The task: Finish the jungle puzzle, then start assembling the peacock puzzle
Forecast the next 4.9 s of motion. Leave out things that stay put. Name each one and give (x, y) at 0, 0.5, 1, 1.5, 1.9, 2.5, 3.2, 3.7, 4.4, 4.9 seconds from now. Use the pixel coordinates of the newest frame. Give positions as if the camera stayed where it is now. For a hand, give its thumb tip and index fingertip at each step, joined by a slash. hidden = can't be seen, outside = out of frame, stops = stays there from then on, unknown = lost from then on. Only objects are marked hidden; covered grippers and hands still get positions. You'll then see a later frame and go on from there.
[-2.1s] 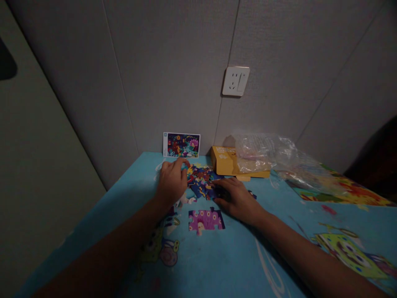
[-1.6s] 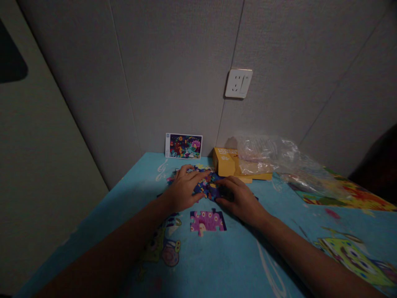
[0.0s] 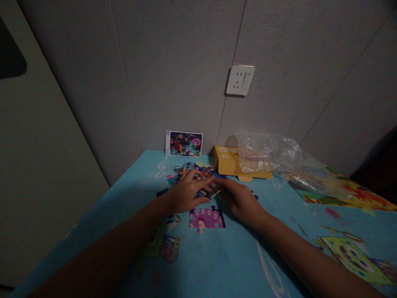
orange and blue puzzle piece: hidden hidden hidden hidden (202, 188) (202, 188) (206, 188) (202, 179) hidden hidden
left hand: (207, 197)/(214, 175) (183, 171)/(187, 164) (203, 197)/(200, 180) (188, 176)/(181, 169) (200, 192)/(205, 174) (187, 177)/(181, 168) (201, 195)/(199, 187) (199, 185)/(194, 180) (198, 185)/(197, 185) (204, 201)/(204, 193)
right hand: (223, 193)/(212, 183) (216, 198)/(209, 189) (215, 203)/(207, 196) (219, 197)/(211, 193) (219, 194)/(212, 194) (220, 194)/(213, 196) (234, 191)/(221, 185) (220, 197)/(213, 187) (219, 197)/(210, 193) (219, 199)/(211, 184)

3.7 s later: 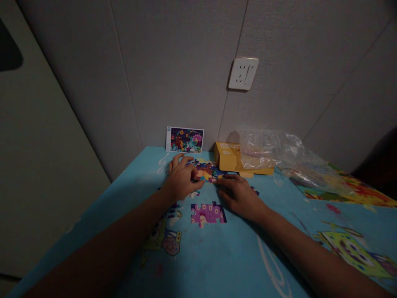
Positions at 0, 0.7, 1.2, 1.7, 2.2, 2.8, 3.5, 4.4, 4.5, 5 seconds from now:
yellow puzzle piece: hidden hidden hidden hidden (229, 179) (231, 180) (243, 167) (205, 183) stops
left hand: (200, 181)/(195, 176) (199, 181)/(198, 181) (205, 196)/(205, 189) (205, 196)/(206, 190) (189, 170)/(186, 169) (188, 171)/(185, 171) (188, 170)/(184, 170) (192, 174)/(188, 174) (192, 174)/(188, 174) (196, 177)/(193, 177)
right hand: (221, 192)/(214, 183) (220, 193)/(212, 188) (220, 195)/(212, 180) (221, 197)/(214, 175) (233, 190)/(230, 172) (233, 187)/(231, 173) (241, 169)/(245, 160) (237, 206)/(250, 206) (235, 208)/(247, 207) (232, 208)/(241, 203)

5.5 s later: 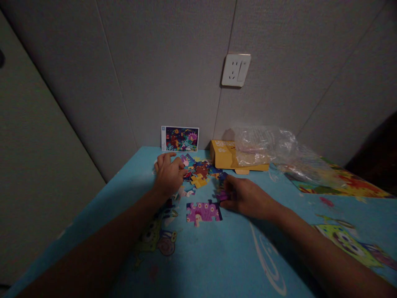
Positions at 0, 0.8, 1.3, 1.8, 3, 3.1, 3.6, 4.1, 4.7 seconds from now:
purple puzzle piece with dark edge: (223, 195) (211, 188) (211, 214) (211, 221) (217, 227) (218, 228) (215, 227) (212, 232) (213, 232)
left hand: (185, 170)/(182, 170) (187, 175)/(184, 171) (187, 171)/(182, 174) (204, 212)/(202, 203) (201, 211)/(207, 206) stops
right hand: (224, 203)/(227, 193) (215, 193)/(213, 180) (211, 208)/(213, 208) (217, 230)/(211, 211) (223, 252)/(218, 217) (222, 253)/(220, 218) (217, 251)/(215, 218) (223, 256)/(210, 226) (225, 255)/(209, 223)

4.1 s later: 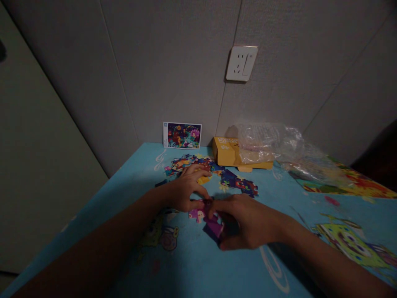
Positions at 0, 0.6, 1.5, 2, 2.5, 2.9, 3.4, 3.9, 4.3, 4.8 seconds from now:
purple puzzle piece with dark edge: (215, 229) (215, 229) (227, 233) (229, 235) (218, 233) (217, 235) (215, 240) (218, 241) (217, 240) (214, 229)
right hand: (225, 253)/(212, 222) (227, 252)/(211, 220) (236, 259)/(228, 227) (246, 260)/(231, 226) (236, 245)/(223, 219) (232, 254)/(227, 228) (229, 257)/(227, 235) (236, 252)/(219, 224) (234, 249)/(218, 226) (226, 230)/(221, 215)

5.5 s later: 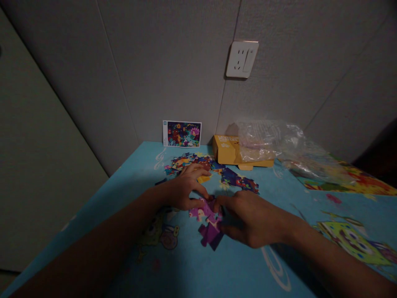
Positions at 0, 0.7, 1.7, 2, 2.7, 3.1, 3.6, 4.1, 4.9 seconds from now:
purple puzzle piece with dark edge: (212, 232) (210, 233) (214, 204) (218, 215) (224, 226) (222, 233) stops
right hand: (226, 233)/(217, 216) (222, 245)/(223, 226) (217, 208)/(213, 210) (229, 217)/(224, 223) (224, 226)/(221, 216) (216, 233)/(226, 221) (212, 222)/(224, 219) (219, 224)/(230, 219) (216, 226)/(229, 223)

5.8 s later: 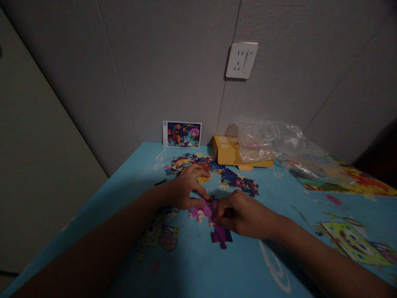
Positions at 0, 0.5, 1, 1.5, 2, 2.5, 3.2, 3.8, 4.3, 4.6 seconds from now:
yellow and blue puzzle piece: hidden (202, 169) (202, 169) (210, 169) (212, 175) (211, 176) (204, 172) stops
left hand: (204, 205)/(208, 200) (193, 176)/(190, 164) (189, 173)/(189, 156) (207, 176)/(212, 158) (215, 191)/(219, 166) (210, 183)/(214, 165) (192, 171)/(186, 155) (183, 163)/(181, 148) (183, 163)/(183, 149) (188, 169)/(190, 151)
right hand: (222, 221)/(228, 226) (224, 203)/(228, 209) (225, 203)/(227, 208) (218, 188)/(218, 182) (219, 188)/(219, 187) (222, 184)/(220, 182) (220, 191)/(216, 180) (221, 193)/(216, 183) stops

